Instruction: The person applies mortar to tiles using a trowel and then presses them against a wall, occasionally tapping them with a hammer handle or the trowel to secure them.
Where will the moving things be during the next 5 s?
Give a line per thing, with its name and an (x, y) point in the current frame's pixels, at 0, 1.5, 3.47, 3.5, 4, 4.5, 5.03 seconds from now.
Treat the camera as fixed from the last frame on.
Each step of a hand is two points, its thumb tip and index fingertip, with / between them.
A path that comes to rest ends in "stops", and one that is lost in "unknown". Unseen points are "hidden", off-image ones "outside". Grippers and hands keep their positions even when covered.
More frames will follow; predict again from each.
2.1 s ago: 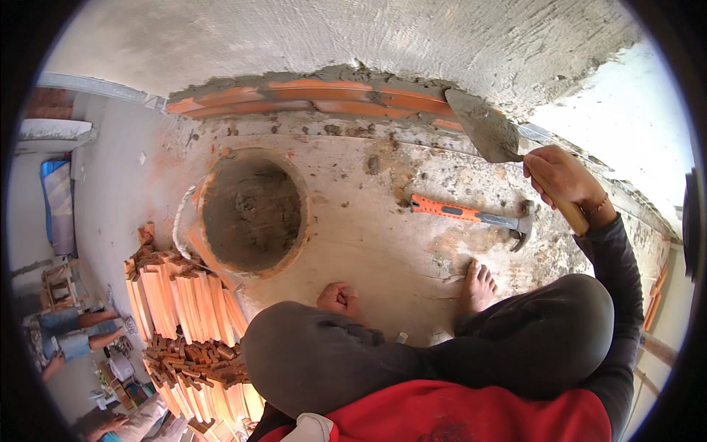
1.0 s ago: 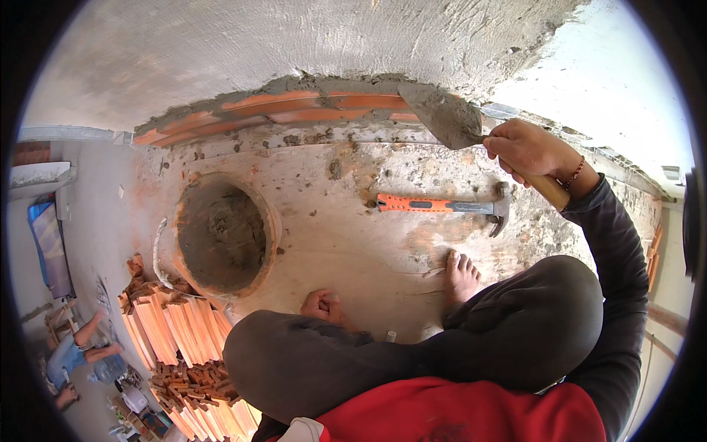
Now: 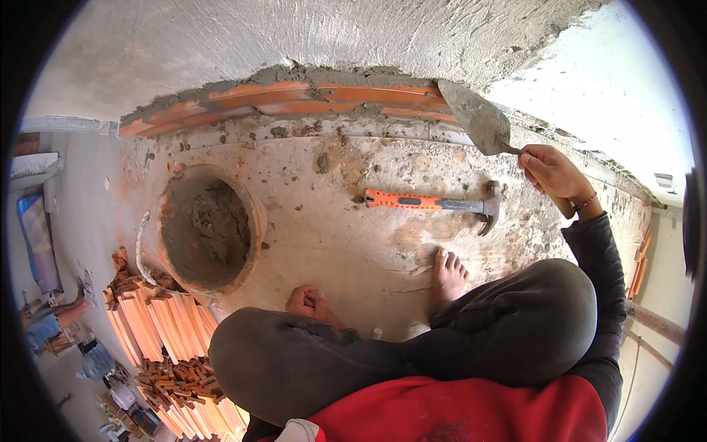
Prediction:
steel trowel with wooden handle: (487, 127) (462, 117) (371, 116) (369, 116) (372, 117) (378, 117) (346, 209)
right hand: (523, 157)/(527, 174) (497, 140)/(510, 151) (393, 156)/(407, 152) (393, 155)/(408, 152) (397, 159)/(406, 151) (402, 159)/(413, 153) (385, 184)/(376, 181)

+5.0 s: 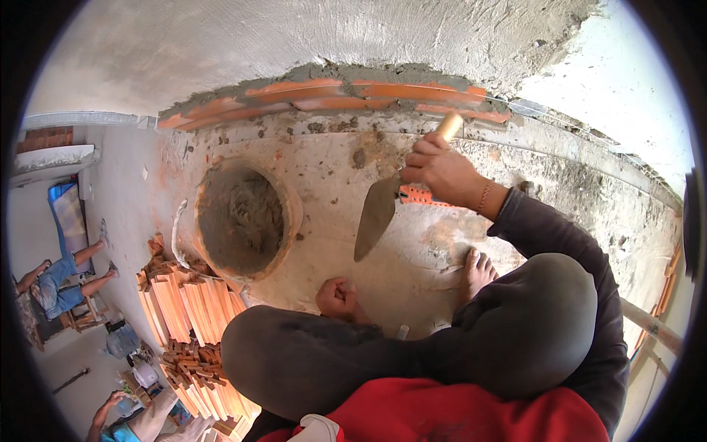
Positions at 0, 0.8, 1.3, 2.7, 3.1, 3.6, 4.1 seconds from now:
steel trowel with wooden handle: (380, 204) (365, 203) (367, 202) (397, 201) (401, 203) (410, 210) (414, 215)
right hand: (418, 181)/(411, 178) (382, 169)/(382, 172) (387, 168)/(383, 170) (429, 175)/(427, 177) (427, 174)/(428, 176) (441, 176)/(439, 181) (441, 179)/(439, 181)

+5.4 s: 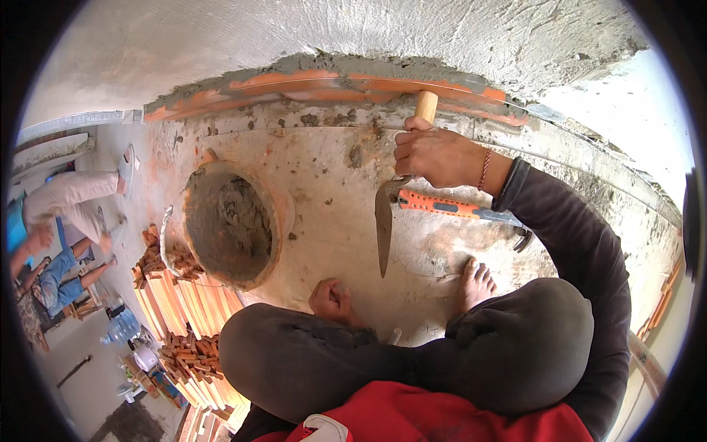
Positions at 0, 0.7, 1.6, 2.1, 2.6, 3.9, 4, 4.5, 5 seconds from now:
steel trowel with wooden handle: (383, 212) (375, 169) (421, 110) (396, 121) (446, 112) (432, 129) (441, 129) (445, 138) (471, 136)
left hand: (345, 291)/(337, 283) (348, 292)/(340, 284) (350, 289)/(342, 281) (349, 289)/(340, 281) (348, 289)/(340, 282) (207, 372)/(217, 329) (203, 376)/(214, 325) (267, 407)/(236, 356) (335, 390)/(309, 352)
right hand: (418, 172)/(414, 178) (427, 191)/(430, 180) (454, 153)/(463, 157) (429, 154)/(443, 157) (466, 166)/(477, 159) (464, 150)/(470, 148) (474, 152)/(480, 150) (479, 158)/(483, 154) (506, 155)/(510, 153)

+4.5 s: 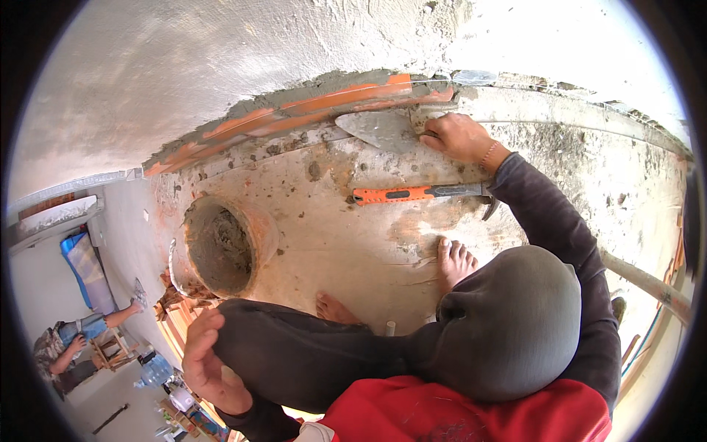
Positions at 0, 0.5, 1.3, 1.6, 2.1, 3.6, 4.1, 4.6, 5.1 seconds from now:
steel trowel with wooden handle: (391, 131) (414, 122) (301, 182) (215, 213) (216, 228) (260, 211) (406, 177) (405, 113) (393, 129)
left hand: (230, 365)/(211, 327) (281, 350)/(260, 317) (378, 416)/(381, 383) (313, 440)/(330, 420) (273, 433)/(282, 433) (282, 430)/(290, 424) (328, 425)/(329, 404) (347, 421)/(351, 390) (330, 418)/(329, 393)
right hand: (426, 140)/(433, 135) (451, 129)/(459, 127) (365, 198)/(360, 181) (237, 208)/(227, 198) (219, 224)/(223, 220) (282, 204)/(284, 187) (449, 175)/(457, 166) (439, 110)/(449, 105) (434, 139)/(441, 132)

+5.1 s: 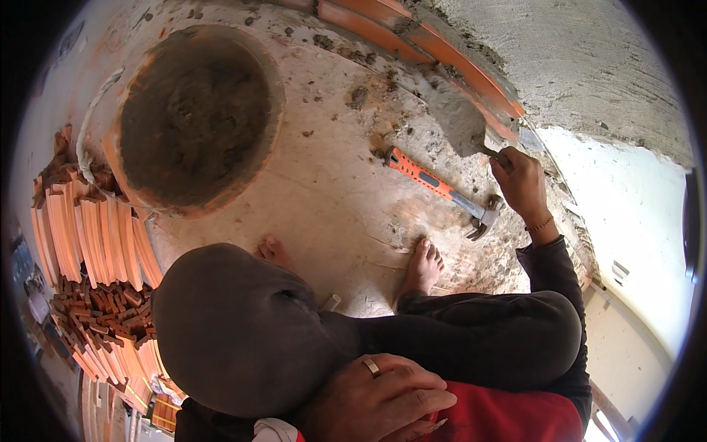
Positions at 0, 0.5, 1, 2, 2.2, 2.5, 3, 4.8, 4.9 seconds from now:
steel trowel with wooden handle: (462, 124) (409, 122) (420, 66) (404, 60) (409, 55) (421, 52) (444, 116) (308, 186) (273, 190)
left hand: (440, 430)/(451, 403) (418, 437)/(425, 413) outside/(393, 428) outside/(351, 437) outside/(342, 432) outside/(334, 426) (262, 394)/(274, 368) outside/(449, 414) outside/(448, 417)
right hand: (494, 162)/(500, 161) (467, 139)/(470, 139) (461, 93)/(469, 94) (442, 81)/(454, 81) (442, 72)/(453, 73) (450, 90)/(462, 89) (477, 149)/(484, 147) (417, 208)/(432, 195) (390, 209)/(409, 199)

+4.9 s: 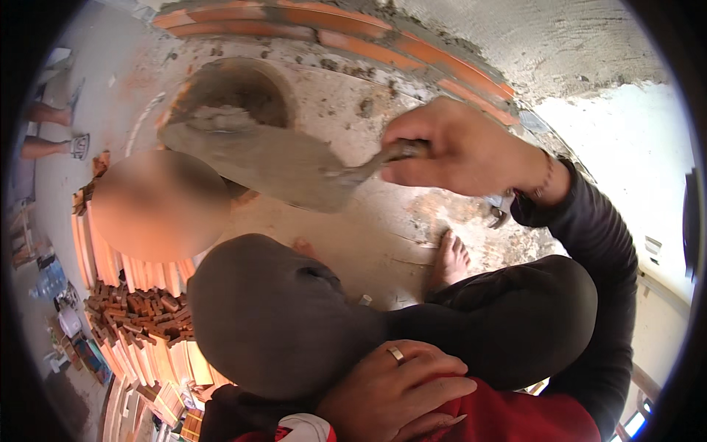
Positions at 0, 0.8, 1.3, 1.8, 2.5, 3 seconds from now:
steel trowel with wooden handle: (293, 169) (410, 87) (416, 79) (450, 97) (313, 149) (413, 147)
left hand: (454, 427)/(468, 389) outside/(381, 426) outside/(359, 424) (360, 441)/(371, 419) (365, 441)/(383, 420) (386, 431)/(406, 400)
right hand: (387, 175)/(407, 171) (436, 107)/(451, 118) (440, 98)/(453, 106) (471, 132)/(481, 138) (360, 165)/(368, 195) (481, 169)/(477, 168)

